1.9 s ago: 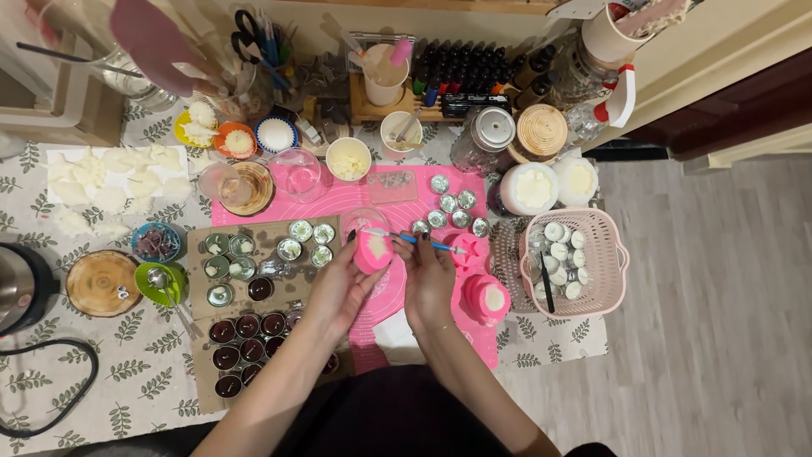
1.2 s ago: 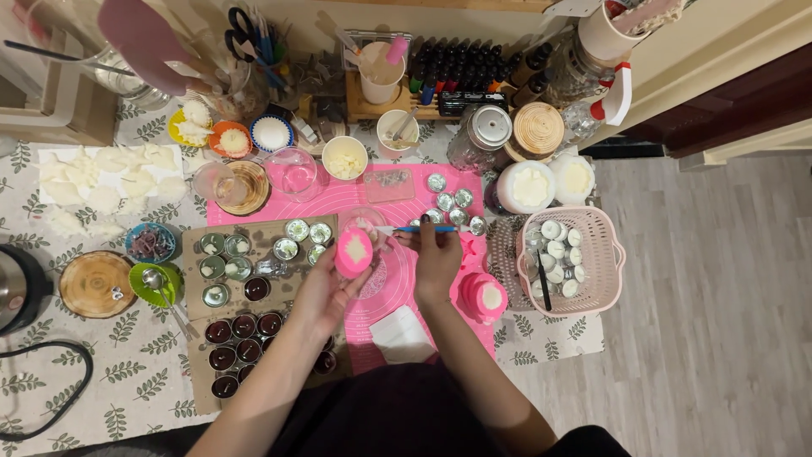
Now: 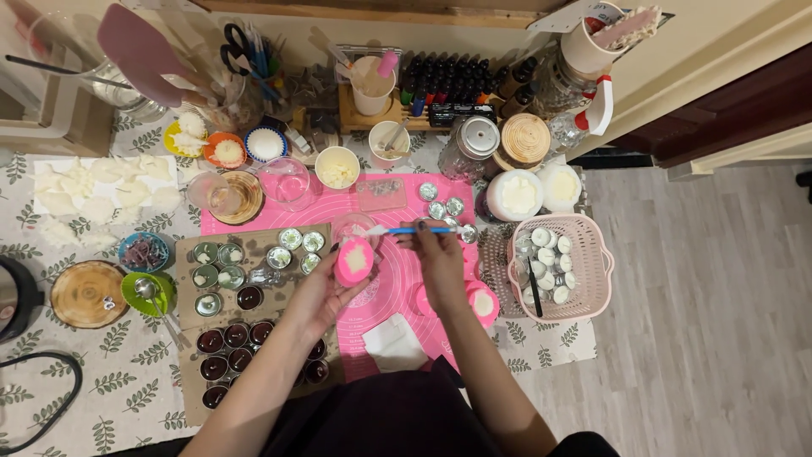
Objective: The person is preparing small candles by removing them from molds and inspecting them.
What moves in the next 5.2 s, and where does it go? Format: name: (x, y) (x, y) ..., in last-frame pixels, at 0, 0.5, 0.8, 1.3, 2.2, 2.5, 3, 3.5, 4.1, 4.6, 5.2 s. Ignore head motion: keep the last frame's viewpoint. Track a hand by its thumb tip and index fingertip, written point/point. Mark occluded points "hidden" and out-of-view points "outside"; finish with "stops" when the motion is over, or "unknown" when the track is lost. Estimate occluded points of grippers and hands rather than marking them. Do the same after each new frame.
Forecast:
pink silicone mold with white candle: (354, 261) (349, 265) (346, 261) (290, 260) (357, 263) (365, 268) (365, 269) (369, 269) (372, 268) (367, 245) (381, 258)
blue-handled craft knife: (414, 231) (399, 231) (408, 205) (344, 161) (352, 176) stops
left hand: (336, 252)/(356, 252) (332, 260)/(353, 258) (327, 256)/(351, 255) (260, 251)/(289, 245) (324, 263)/(341, 246) (335, 268)/(341, 247) (330, 267)/(340, 247) (329, 266)/(343, 245) (333, 264)/(346, 244) (331, 264)/(343, 243) (331, 250)/(347, 234)
right hand: (425, 227)/(420, 223) (411, 223)/(405, 225) (426, 205)/(422, 199) (357, 173)/(371, 150) (381, 283)/(367, 244) (392, 289)/(376, 248) (396, 288)/(377, 249) (400, 288)/(386, 245) (404, 288)/(389, 248) (389, 288)/(381, 247) (410, 280)/(391, 245)

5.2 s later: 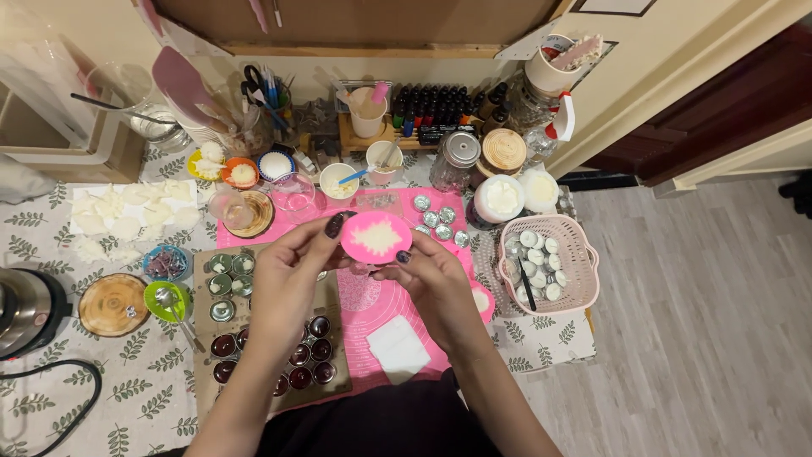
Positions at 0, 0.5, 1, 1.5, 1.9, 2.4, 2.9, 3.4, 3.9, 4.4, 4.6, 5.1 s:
pink silicone mold with white candle: (377, 237) (376, 242) (375, 249) (376, 259) (373, 259) (369, 257) (372, 260) (373, 263) (374, 262) (377, 270) (379, 268) (377, 274)
left hand: (333, 230)/(347, 220) (337, 236)/(340, 219) (343, 240)/(356, 246) (341, 248)/(341, 269) (348, 246)/(355, 258) (343, 246)/(358, 255) (343, 245)/(355, 266) (344, 247)/(358, 266) (344, 248)/(362, 255) (350, 254)/(368, 260) (356, 253)/(367, 275) (356, 257)/(368, 269)
right hand: (402, 254)/(385, 229) (399, 261)/(382, 235) (404, 265)/(386, 234) (407, 273)/(387, 241) (402, 268)/(385, 240) (399, 265)/(386, 247) (402, 261)/(389, 240) (403, 264)/(389, 243) (403, 261)/(390, 243) (392, 278)/(391, 252) (395, 280)/(396, 255) (391, 288)/(383, 248)

